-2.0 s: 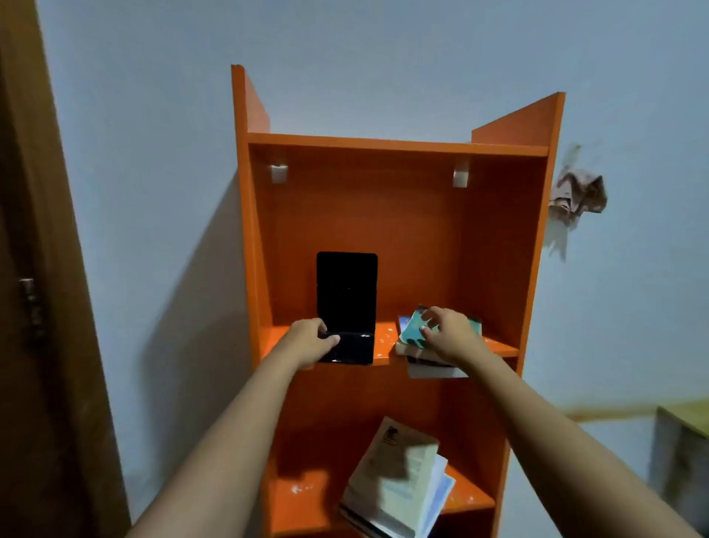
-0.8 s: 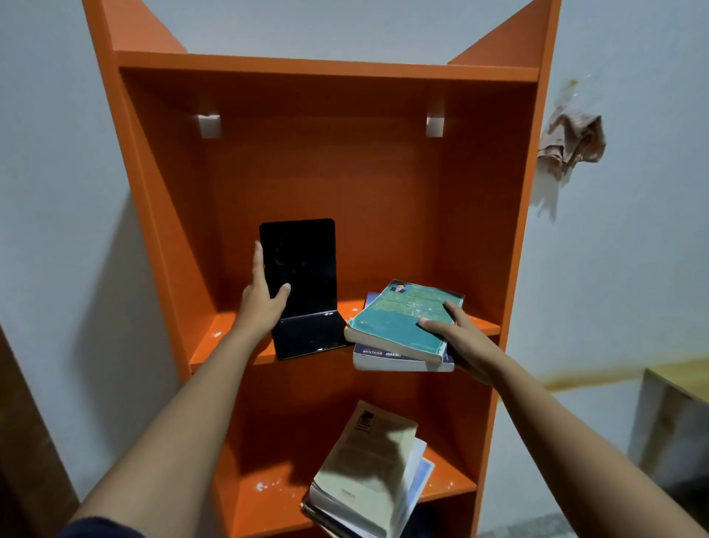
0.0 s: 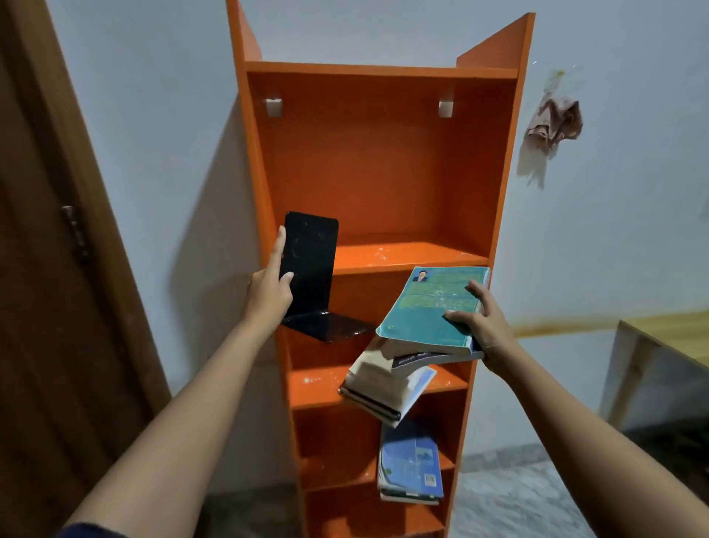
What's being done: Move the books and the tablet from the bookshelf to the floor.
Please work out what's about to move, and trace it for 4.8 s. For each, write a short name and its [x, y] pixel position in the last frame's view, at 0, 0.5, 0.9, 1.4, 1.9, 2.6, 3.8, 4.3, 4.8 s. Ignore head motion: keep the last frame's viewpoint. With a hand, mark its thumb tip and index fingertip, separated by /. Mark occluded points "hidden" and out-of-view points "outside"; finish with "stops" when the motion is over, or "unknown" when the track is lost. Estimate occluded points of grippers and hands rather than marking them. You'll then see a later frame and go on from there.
black L-shaped tablet stand: [311, 282] [172, 380] [106, 412] outside outside outside outside outside outside
book stack with teal cover: [434, 311] [302, 405] [214, 436] outside outside outside outside outside outside
left hand: [291, 274]/[281, 226] [131, 380]/[107, 325] [76, 416]/[45, 366] outside outside outside outside outside outside
right hand: [444, 316]/[462, 283] [317, 407]/[328, 362] [224, 432]/[227, 395] [215, 528]/[201, 500] outside outside outside outside outside

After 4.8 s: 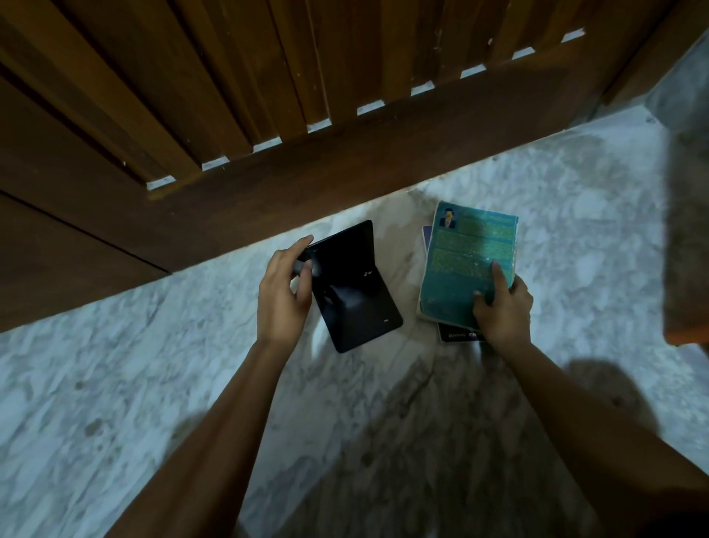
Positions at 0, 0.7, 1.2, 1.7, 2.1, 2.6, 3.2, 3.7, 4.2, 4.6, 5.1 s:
book stack with teal cover: [468, 267] [485, 266] stops
left hand: [304, 263]/[308, 236] [280, 248]/[272, 225] unknown
right hand: [475, 293]/[496, 262] [486, 297]/[484, 277] unknown

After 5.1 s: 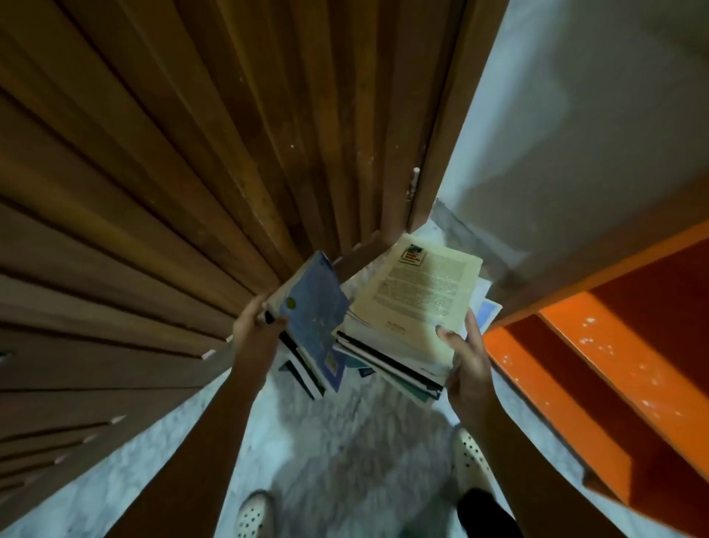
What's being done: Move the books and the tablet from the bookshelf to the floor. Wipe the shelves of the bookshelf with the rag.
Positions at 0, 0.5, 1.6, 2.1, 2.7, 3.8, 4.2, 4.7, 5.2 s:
book stack with cream cover: [413, 308] [405, 337] [375, 343] [381, 380] [381, 380] [381, 380] [381, 380] [381, 380] hidden
book stack with blue cover: [310, 322] [317, 357] [331, 365] [370, 342] [380, 333] [386, 332] [386, 332] [386, 332] hidden
left hand: [287, 318]/[278, 297] [290, 343]/[283, 327] [303, 348]/[293, 333] [343, 345]/[332, 333] [357, 357]/[343, 347] [385, 298]/[370, 280] [529, 203]/[501, 188] unknown
right hand: [438, 333]/[449, 296] [422, 351]/[430, 325] [387, 356]/[396, 341] [386, 339]/[386, 331] [391, 343]/[409, 318] [441, 297]/[435, 271] [626, 209]/[612, 178] unknown

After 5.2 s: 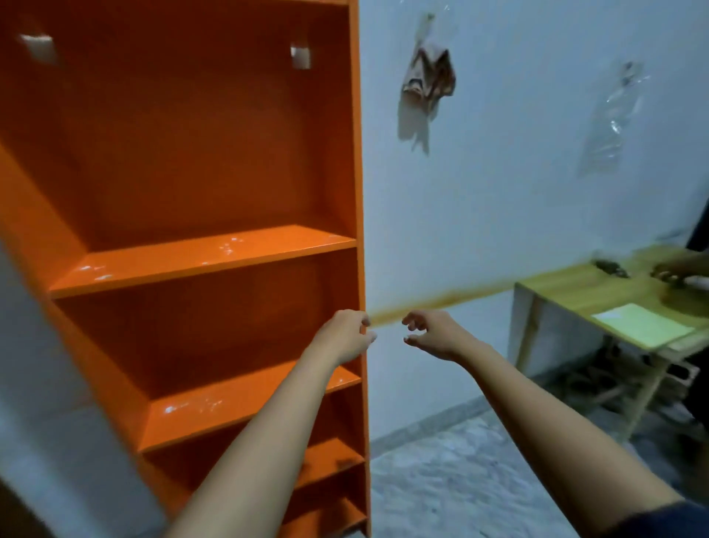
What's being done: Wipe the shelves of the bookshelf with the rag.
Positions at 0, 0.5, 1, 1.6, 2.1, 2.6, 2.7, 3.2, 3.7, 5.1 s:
pink checked rag: [429, 78] [429, 78] [429, 78] [428, 69] [477, 110] [473, 202] [450, 213] [306, 237] [304, 238] [234, 250]
left hand: [375, 331]/[369, 325] [451, 193]/[445, 189] [418, 71]/[415, 63] [424, 51]/[428, 37] [464, 70]/[467, 77] [462, 150]/[459, 153] [444, 153]/[440, 153] [286, 184]/[285, 183] [279, 202]/[278, 200] [168, 250]/[168, 248]
right hand: [405, 338]/[404, 326] [460, 205]/[458, 197] [455, 62]/[455, 54] [447, 41]/[438, 30] [494, 75]/[485, 70] [493, 153]/[487, 158] [476, 159]/[469, 168] [316, 199]/[313, 196] [301, 194]/[296, 195] [209, 242]/[203, 240]

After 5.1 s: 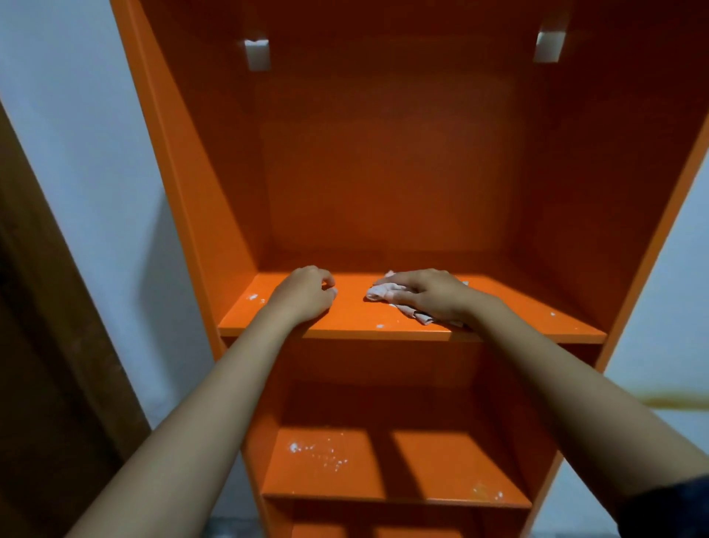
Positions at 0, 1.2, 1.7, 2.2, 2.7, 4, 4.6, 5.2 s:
pink checked rag: [404, 297] [520, 296] [459, 329] [521, 267] [496, 285] [373, 341] [341, 290] [272, 291]
left hand: [335, 287]/[333, 282] [389, 282]/[387, 277] [369, 296]/[370, 291] [362, 294]/[362, 287] [371, 281]/[372, 275] [311, 309]/[317, 302] [204, 240]/[156, 189] [208, 243]/[172, 205]
right hand: [386, 291]/[375, 283] [522, 271]/[515, 278] [461, 300]/[458, 304] [539, 229]/[520, 227] [486, 268]/[483, 267] [359, 329]/[348, 314] [329, 274]/[321, 274] [262, 278]/[250, 277]

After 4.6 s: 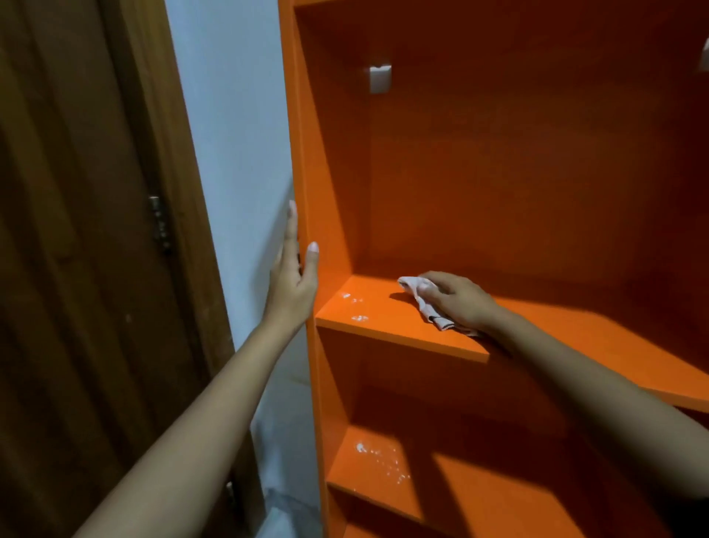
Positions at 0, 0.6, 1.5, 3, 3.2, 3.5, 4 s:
pink checked rag: [430, 303] [364, 294] [330, 364] hidden hidden hidden [381, 489]
left hand: [319, 239]/[290, 194] [320, 243]/[298, 208] [320, 254]/[293, 198] unknown
right hand: [420, 285]/[412, 284] [357, 280]/[346, 278] [320, 347]/[310, 337] unknown

